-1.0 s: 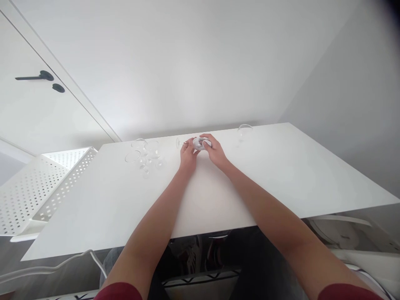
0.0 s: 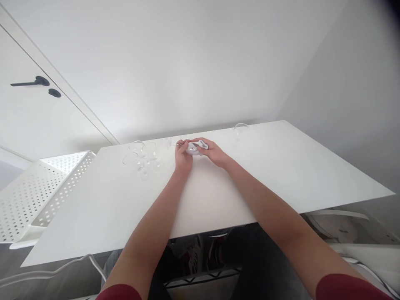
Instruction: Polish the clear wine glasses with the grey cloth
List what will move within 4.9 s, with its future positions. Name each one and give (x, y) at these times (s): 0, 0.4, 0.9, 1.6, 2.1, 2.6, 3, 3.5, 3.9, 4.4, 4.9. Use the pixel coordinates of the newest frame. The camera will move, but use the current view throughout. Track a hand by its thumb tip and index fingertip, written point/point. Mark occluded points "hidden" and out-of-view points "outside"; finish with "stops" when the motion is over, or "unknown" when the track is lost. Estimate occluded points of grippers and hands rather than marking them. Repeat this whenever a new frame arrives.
grey cloth: (197, 148) (211, 143) (214, 140) (209, 136) (211, 131) (199, 134) (204, 144) (204, 154) (209, 142) (210, 144) (199, 146)
clear wine glass: (185, 147) (206, 145) (210, 147) (202, 147) (194, 143) (188, 141) (190, 143) (185, 143) (199, 144) (207, 150) (203, 151)
left hand: (189, 143)/(183, 144) (207, 151)/(199, 139) (210, 158)/(212, 154) (203, 157)/(206, 149) (200, 153)/(200, 144) (198, 143)/(191, 141) (201, 146)/(195, 144) (194, 147)/(187, 143) (205, 144)/(204, 150) (210, 153)/(208, 166) (215, 155)/(205, 160)
right hand: (197, 149)/(192, 143) (213, 133)/(214, 135) (223, 127)/(219, 135) (226, 129)/(219, 135) (214, 133)/(215, 142) (203, 145)/(211, 145) (206, 142)/(206, 140) (204, 142)/(203, 144) (211, 134)/(210, 137) (213, 131)/(203, 136) (198, 153)/(195, 151)

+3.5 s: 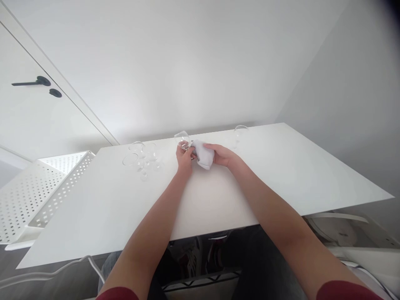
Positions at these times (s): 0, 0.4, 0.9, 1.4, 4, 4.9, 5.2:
grey cloth: (204, 155) (210, 144) (210, 145) (199, 147) (209, 142) (210, 146) (215, 140)
clear wine glass: (185, 144) (200, 145) (207, 152) (203, 153) (209, 144) (212, 145) (214, 145)
left hand: (194, 148)/(188, 144) (205, 146)/(205, 151) (210, 155)/(209, 167) (215, 157)/(205, 162) (207, 149)/(207, 157) (210, 151)/(209, 158) (212, 155)/(210, 160)
right hand: (205, 144)/(204, 145) (212, 136)/(210, 138) (213, 132)/(203, 137) (199, 154)/(196, 152) (217, 130)/(211, 136) (209, 137)/(208, 137) (207, 139)/(214, 136)

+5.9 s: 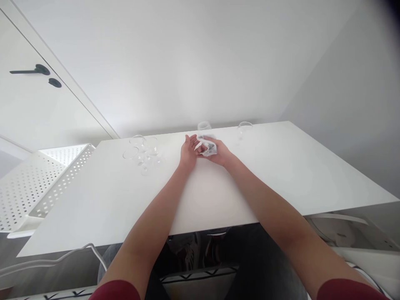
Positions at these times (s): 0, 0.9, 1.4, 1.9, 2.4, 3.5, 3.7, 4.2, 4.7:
grey cloth: (208, 147) (204, 145) (213, 144) (209, 146) (201, 146) (206, 145) (203, 145) (206, 152) (200, 151)
clear wine glass: (204, 136) (196, 141) (188, 139) (193, 140) (190, 143) (189, 141) (189, 140) (193, 142) (187, 140)
left hand: (189, 135)/(197, 137) (199, 138)/(194, 132) (186, 135)/(181, 131) (192, 136)/(190, 132) (183, 135)/(191, 136) (187, 135)/(183, 130) (190, 136)/(184, 130) (196, 137)/(189, 130) (195, 137)/(186, 130)
right hand: (204, 137)/(202, 145) (202, 149)/(203, 149) (211, 141)/(215, 137) (208, 132)/(207, 138) (193, 152)/(200, 154) (210, 134)/(211, 140) (206, 136)/(205, 139) (203, 144)/(206, 150) (200, 155)/(199, 154)

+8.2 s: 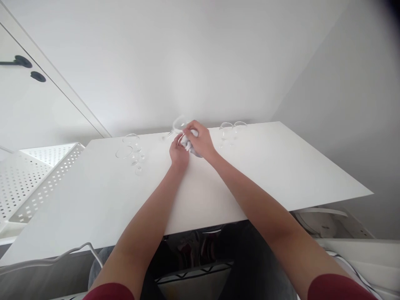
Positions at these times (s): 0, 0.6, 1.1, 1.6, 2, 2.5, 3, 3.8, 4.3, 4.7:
grey cloth: (189, 143) (199, 148) (199, 146) (197, 142) (186, 143) (192, 144) (185, 148) (189, 149) (190, 149) (192, 141)
clear wine glass: (179, 127) (176, 140) (179, 140) (171, 143) (173, 142) (177, 140) (177, 140) (182, 139) (183, 138) (186, 135)
left hand: (179, 140)/(185, 136) (168, 134)/(175, 134) (175, 134)/(178, 135) (166, 137)/(169, 138) (169, 136)/(173, 138) (175, 134)/(177, 135) (173, 133)/(179, 136) (183, 134)/(185, 136) (184, 133)/(188, 136) (183, 133)/(189, 133)
right hand: (182, 131)/(184, 135) (202, 138)/(200, 136) (202, 134)/(207, 136) (196, 140)/(198, 140) (187, 152)/(186, 148) (193, 146)/(195, 143) (182, 155)/(181, 154) (186, 154)/(182, 151) (188, 152)/(183, 148) (190, 145)/(188, 141)

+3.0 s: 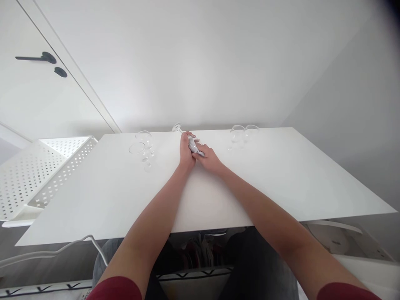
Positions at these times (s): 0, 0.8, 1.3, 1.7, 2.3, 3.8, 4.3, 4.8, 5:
grey cloth: (195, 148) (199, 149) (200, 149) (203, 141) (199, 145) (218, 145) (211, 145) (195, 145) (194, 150)
clear wine glass: (188, 139) (193, 139) (195, 137) (198, 134) (191, 138) (215, 133) (208, 143) (185, 142) (184, 142)
left hand: (185, 131)/(190, 136) (195, 133)/(196, 135) (196, 133)/(199, 136) (195, 133)/(200, 133) (188, 131)/(199, 133) (198, 135)/(202, 136) (209, 146)/(208, 144) (193, 135)/(188, 137) (193, 135)/(188, 137)
right hand: (192, 154)/(191, 153) (196, 153)/(192, 151) (198, 152)/(193, 147) (202, 145)/(199, 141) (197, 150)/(196, 145) (227, 130)/(225, 138) (225, 130)/(218, 131) (206, 137)/(205, 138) (203, 142)/(203, 147)

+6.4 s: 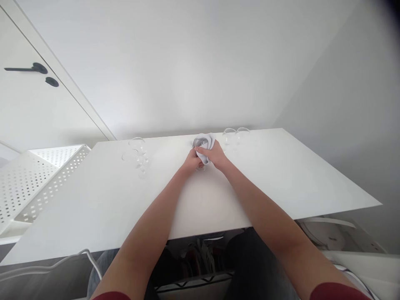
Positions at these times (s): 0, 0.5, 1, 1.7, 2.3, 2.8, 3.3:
grey cloth: (205, 142) (213, 145) (212, 141) (215, 143) (211, 138) (198, 156) (196, 160)
clear wine glass: (201, 147) (210, 149) (210, 147) (212, 148) (212, 142) (198, 146) (191, 149)
left hand: (208, 161)/(203, 158) (206, 151)/(205, 161) (206, 152)/(203, 161) (208, 154)/(205, 164) (207, 155)/(206, 155) (192, 139)/(198, 139) (190, 141)/(189, 142)

